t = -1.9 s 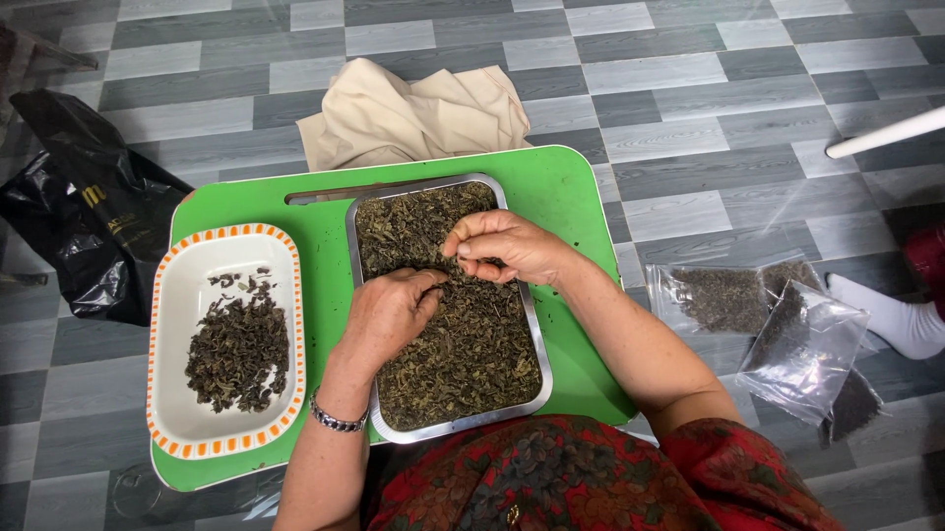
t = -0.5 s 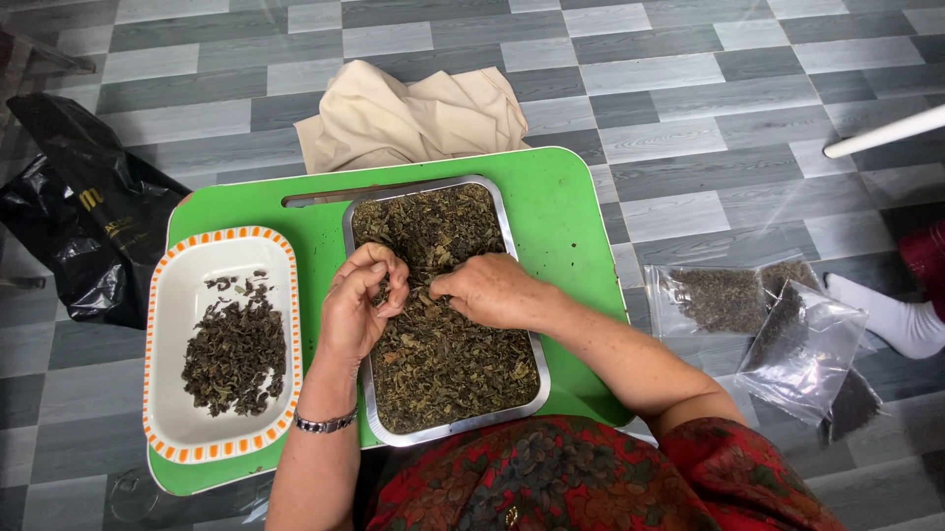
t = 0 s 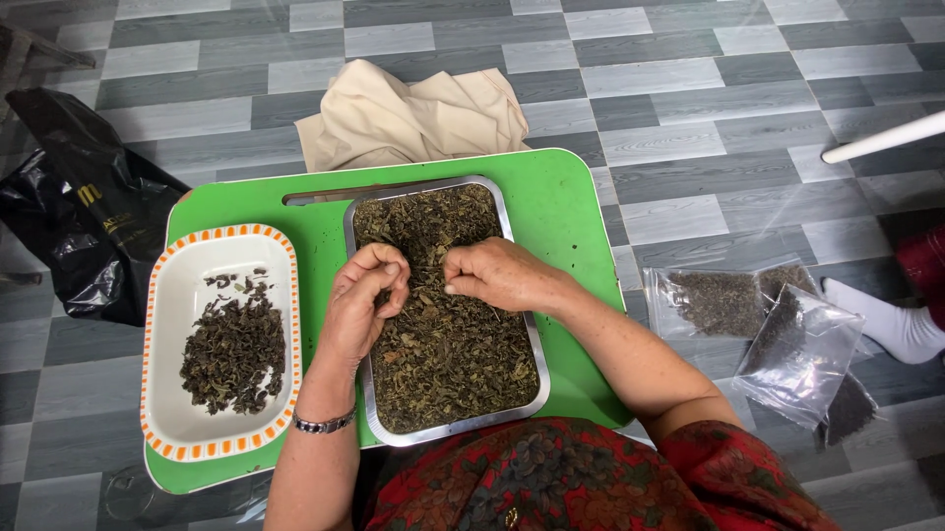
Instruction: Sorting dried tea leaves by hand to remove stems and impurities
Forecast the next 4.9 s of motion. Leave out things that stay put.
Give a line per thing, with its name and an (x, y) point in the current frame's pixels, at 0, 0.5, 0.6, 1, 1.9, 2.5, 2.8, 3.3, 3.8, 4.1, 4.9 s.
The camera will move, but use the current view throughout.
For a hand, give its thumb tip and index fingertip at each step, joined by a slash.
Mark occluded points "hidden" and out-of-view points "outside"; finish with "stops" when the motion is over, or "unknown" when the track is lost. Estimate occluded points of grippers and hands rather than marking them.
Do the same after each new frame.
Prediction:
left hand: (395, 270)/(401, 264) (449, 312)/(460, 306) (450, 313)/(459, 310) (445, 318)/(450, 319) (401, 258)/(417, 264) (394, 255)/(406, 265) (389, 251)/(404, 266) (375, 245)/(393, 259) (385, 248)/(395, 254) (387, 252)/(393, 248) (383, 258)/(400, 245)
right hand: (449, 280)/(449, 286) (461, 251)/(459, 252) (462, 250)/(456, 253) (461, 230)/(462, 257) (446, 309)/(437, 300) (446, 297)/(442, 301) (438, 286)/(435, 287) (453, 261)/(446, 263) (454, 263)/(445, 263) (453, 266)/(440, 265) (491, 287)/(505, 298)

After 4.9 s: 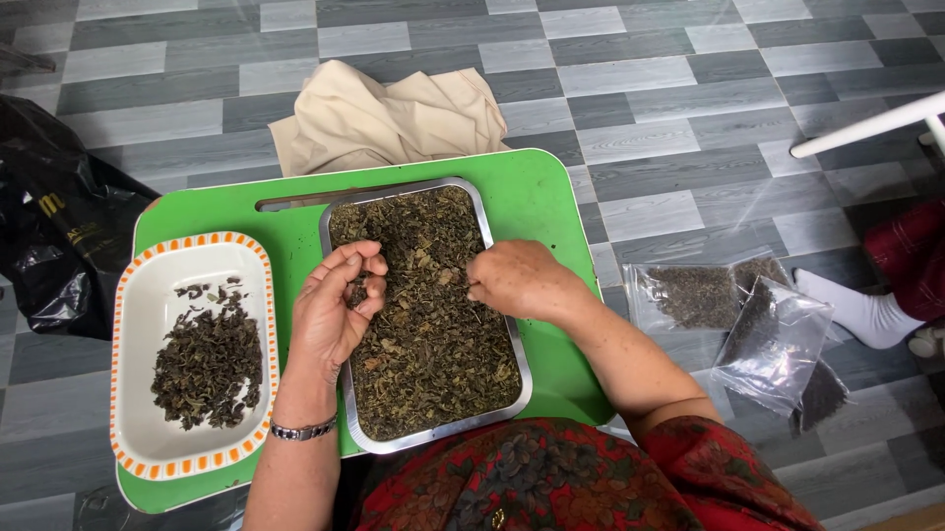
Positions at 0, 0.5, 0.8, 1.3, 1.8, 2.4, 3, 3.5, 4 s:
left hand: (358, 261)/(375, 247) (370, 265)/(383, 251) (377, 265)/(390, 253) (380, 267)/(393, 254) (382, 270)/(393, 259) (386, 273)/(394, 264) (441, 311)/(449, 313) (445, 327)/(446, 317) (442, 329)/(442, 322)
right hand: (469, 287)/(483, 297) (451, 284)/(440, 286) (453, 311)/(446, 310) (453, 323)/(443, 315) (434, 313)/(432, 309) (440, 265)/(447, 286) (451, 273)/(448, 269) (444, 278)/(442, 271) (443, 281)/(442, 274)

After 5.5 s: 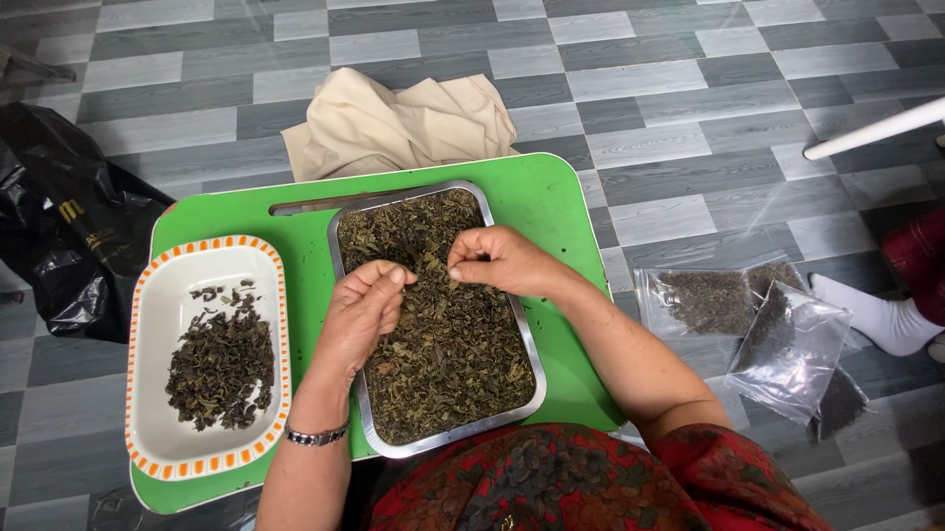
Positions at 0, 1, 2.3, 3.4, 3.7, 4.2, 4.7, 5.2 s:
left hand: (394, 271)/(409, 283) (360, 261)/(374, 253) (372, 263)/(384, 258) (413, 307)/(418, 308) (365, 270)/(375, 280) (364, 276)/(367, 274) (347, 275)/(369, 260) (365, 278)/(379, 265)
right hand: (451, 271)/(449, 271) (455, 251)/(447, 255) (452, 251)/(444, 248) (447, 240)/(447, 268) (418, 307)/(417, 317) (430, 306)/(424, 313) (459, 233)/(446, 260) (428, 291)/(423, 291)

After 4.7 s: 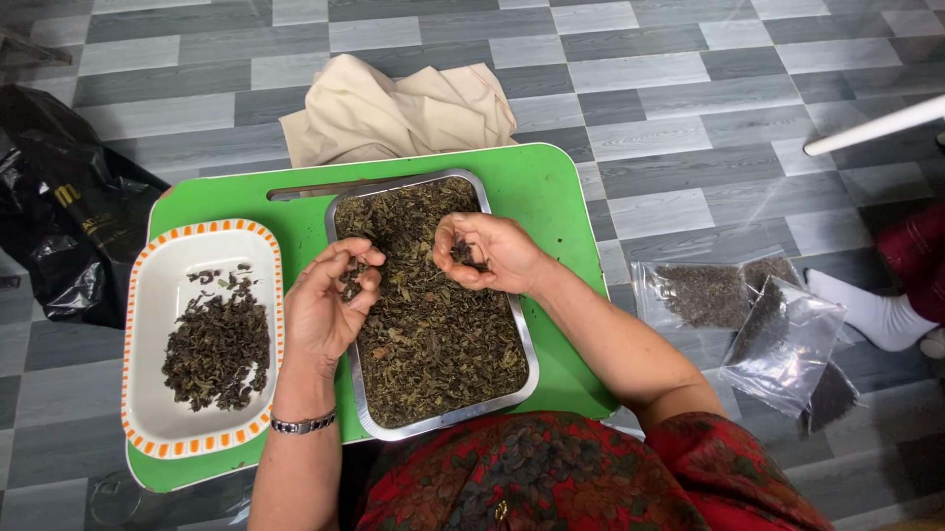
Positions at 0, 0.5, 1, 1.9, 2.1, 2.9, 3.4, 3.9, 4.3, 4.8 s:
handful of dried tea leaves: (350, 280) (353, 293) hidden hidden hidden hidden hidden hidden hidden (370, 298)
left hand: (344, 259)/(366, 244) (363, 261)/(376, 249) (381, 264)/(387, 252) (408, 276)/(408, 278) (408, 278)/(414, 279) (418, 294)/(423, 286) (421, 296)/(425, 289) (421, 288)/(424, 282) (388, 275)/(392, 267) (377, 278)/(388, 271)
right hand: (456, 217)/(443, 244) (425, 276)/(420, 276) (435, 258)/(426, 263) (443, 269)/(434, 272) (447, 257)/(436, 260) (440, 283)/(435, 282) (434, 284)/(433, 289) (436, 268)/(432, 277) (444, 248)/(437, 267) (467, 276)/(452, 274)

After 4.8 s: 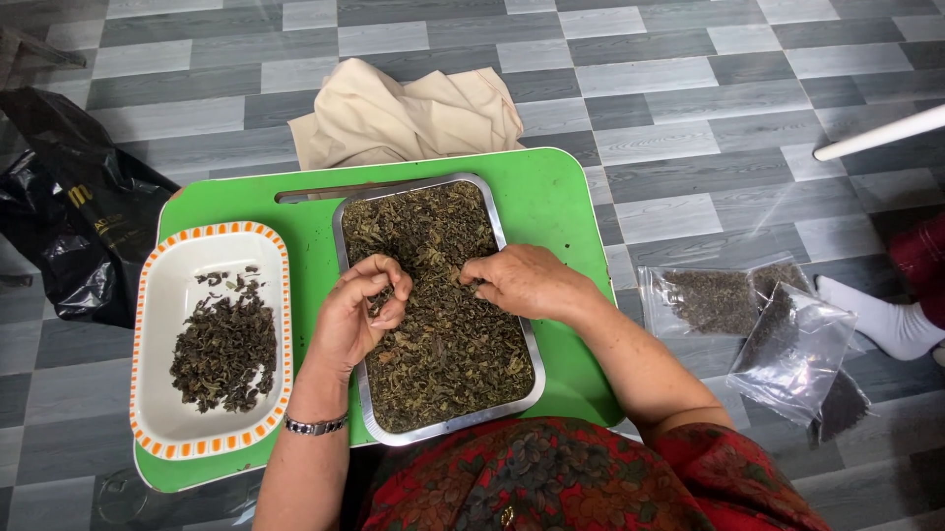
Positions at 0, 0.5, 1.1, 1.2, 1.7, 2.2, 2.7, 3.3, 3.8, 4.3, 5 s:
handful of dried tea leaves: (378, 301) hidden hidden hidden hidden hidden hidden hidden hidden (410, 343) (441, 353)
small bunch of dark tea bits: hidden hidden (477, 282) (477, 268) hidden hidden hidden hidden hidden (495, 266) hidden
left hand: (385, 282)/(396, 274) (404, 286)/(408, 282) (398, 273)/(400, 268) (385, 260)/(385, 255) (357, 263)/(365, 260) (390, 325)/(393, 327) (381, 302)/(389, 303) (398, 325)/(393, 319) (397, 310)/(402, 316) (416, 311)/(418, 301) (429, 305)/(451, 300)
right hand: (475, 281)/(460, 278) (465, 291)/(455, 284) (449, 252)/(449, 280) (455, 238)/(453, 260) (450, 252)/(442, 266) (451, 252)/(441, 266) (454, 249)/(445, 261) (454, 252)/(443, 263) (459, 241)/(447, 253) (476, 223)/(454, 237) (450, 346)/(424, 344)

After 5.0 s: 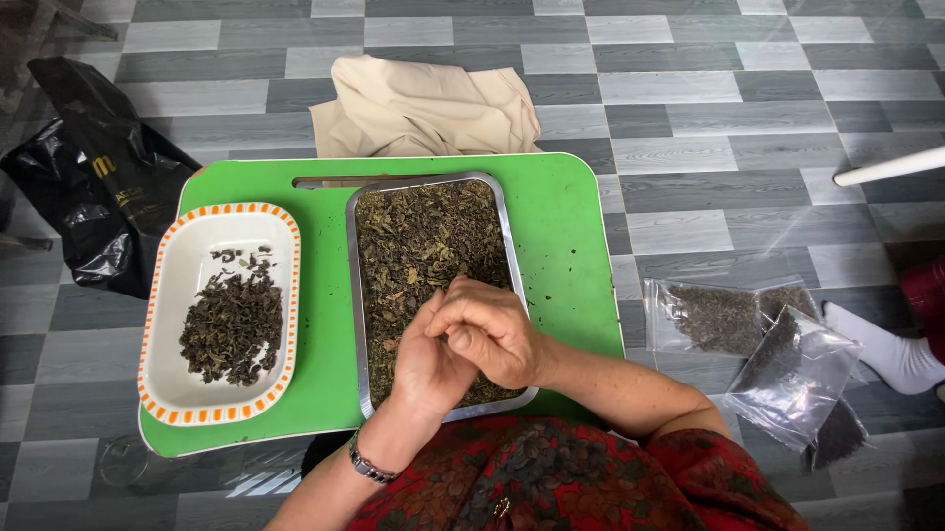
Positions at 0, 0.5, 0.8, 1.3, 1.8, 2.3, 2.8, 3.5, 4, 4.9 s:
handful of dried tea leaves: (443, 340) (468, 350) (402, 316) hidden hidden hidden hidden hidden hidden hidden
left hand: (434, 294)/(456, 291) (443, 299)/(460, 307) (376, 280)/(401, 267) (105, 280)/(171, 231) (265, 269)/(258, 244) (423, 306)/(422, 309) (425, 310)/(424, 305) (417, 286)/(422, 281) (427, 292)/(423, 284) (430, 280)/(433, 273)
right hand: (451, 332)/(427, 329) (482, 394)/(427, 326) (522, 295)/(467, 270) (494, 260)/(457, 255) (461, 235)/(460, 223) (459, 302)/(459, 301) (461, 309)/(463, 300) (456, 279)/(461, 282) (473, 247)/(476, 249) (483, 254)/(480, 232)

